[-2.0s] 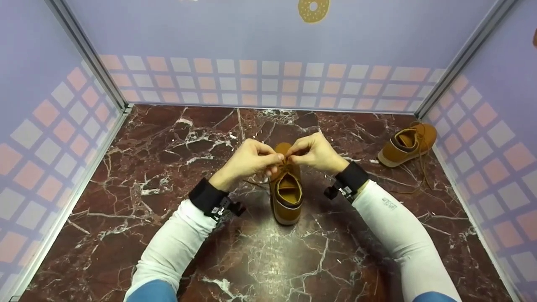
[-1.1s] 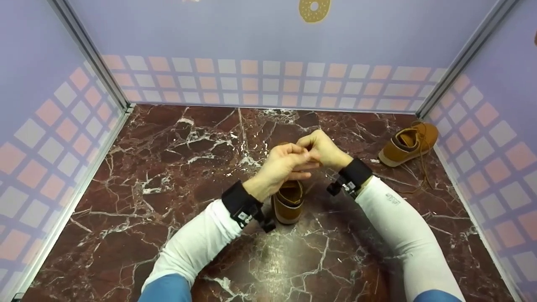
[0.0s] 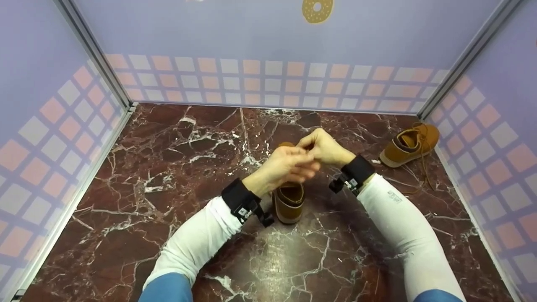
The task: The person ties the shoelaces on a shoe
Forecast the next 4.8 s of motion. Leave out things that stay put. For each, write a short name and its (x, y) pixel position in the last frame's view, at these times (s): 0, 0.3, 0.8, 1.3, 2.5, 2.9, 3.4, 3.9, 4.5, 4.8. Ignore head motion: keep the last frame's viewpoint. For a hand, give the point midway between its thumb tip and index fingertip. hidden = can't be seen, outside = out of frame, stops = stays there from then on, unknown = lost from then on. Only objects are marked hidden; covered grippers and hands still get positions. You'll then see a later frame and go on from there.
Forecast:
left hand: (312, 158) (295, 172) (289, 151) (290, 158) stops
right hand: (294, 154) (293, 154) (291, 153) (292, 151) (295, 167) (291, 163) (290, 163) (292, 162) (293, 156) (299, 154)

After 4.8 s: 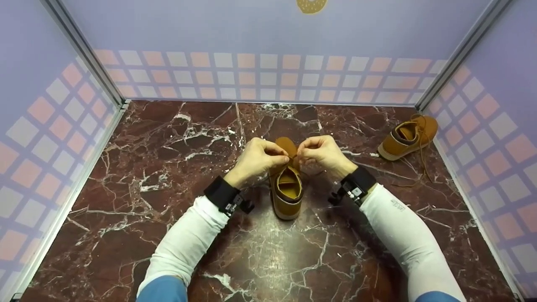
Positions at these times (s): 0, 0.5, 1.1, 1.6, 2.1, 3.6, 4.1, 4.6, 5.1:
tan lace-up shoe: (286, 178) (286, 178) (286, 178) (286, 178) (285, 178) (286, 178) (283, 177) (271, 171) (257, 160)
left hand: (285, 154) (278, 155) (270, 159) (266, 166) (266, 166) (277, 165) (272, 164) (260, 159) (243, 145)
right hand: (296, 150) (295, 154) (302, 157) (306, 161) (305, 164) (296, 165) (288, 161) (272, 156) (260, 142)

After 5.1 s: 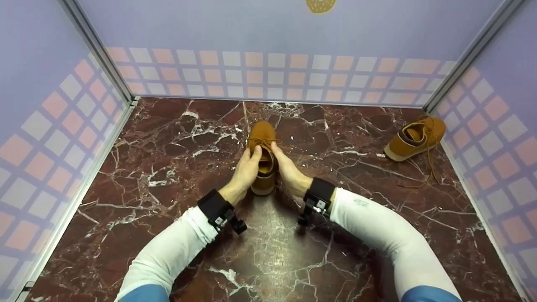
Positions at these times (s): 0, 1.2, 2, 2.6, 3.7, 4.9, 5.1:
tan lace-up shoe: (263, 158) (238, 141) stops
left hand: (250, 143) (229, 124) (229, 120) (267, 127) (282, 145) (286, 151) (288, 152)
right hand: (267, 140) (239, 123) (258, 127) (301, 115) (393, 109) (410, 131) (410, 131)

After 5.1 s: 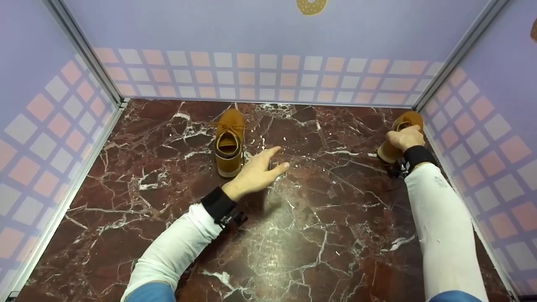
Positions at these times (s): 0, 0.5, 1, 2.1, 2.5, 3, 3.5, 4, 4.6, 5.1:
tan lace-up shoe: (400, 136) (400, 134) (388, 129) (302, 144) (291, 156) (294, 164) stops
left hand: (281, 152) (281, 152) (279, 151) (288, 145) (289, 148) (288, 154) (290, 157) (298, 160) (298, 149) (265, 124)
right hand: (400, 131) (404, 129) (392, 126) (311, 140) (299, 151) (289, 168) (293, 170) (305, 159) (307, 163) (314, 153)

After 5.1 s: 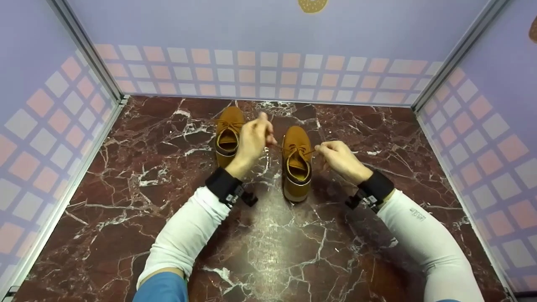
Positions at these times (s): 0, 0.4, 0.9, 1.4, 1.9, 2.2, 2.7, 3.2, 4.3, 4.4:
left hand: (266, 121) (249, 115) (275, 140) (280, 136) (277, 127) (281, 124) (294, 127) (299, 128) (305, 135) (305, 134)
right hand: (314, 150) (330, 143) (327, 143) (309, 144) (321, 123) (324, 118) stops

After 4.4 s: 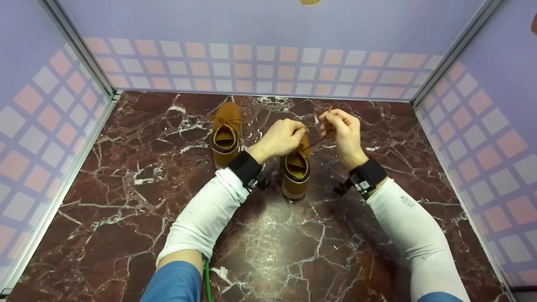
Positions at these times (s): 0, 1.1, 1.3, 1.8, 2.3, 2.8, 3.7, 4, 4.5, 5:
right hand: (322, 114) (285, 106) (296, 113) (303, 132) (312, 125) (310, 121) (308, 129) (305, 136) (291, 151) (291, 153)

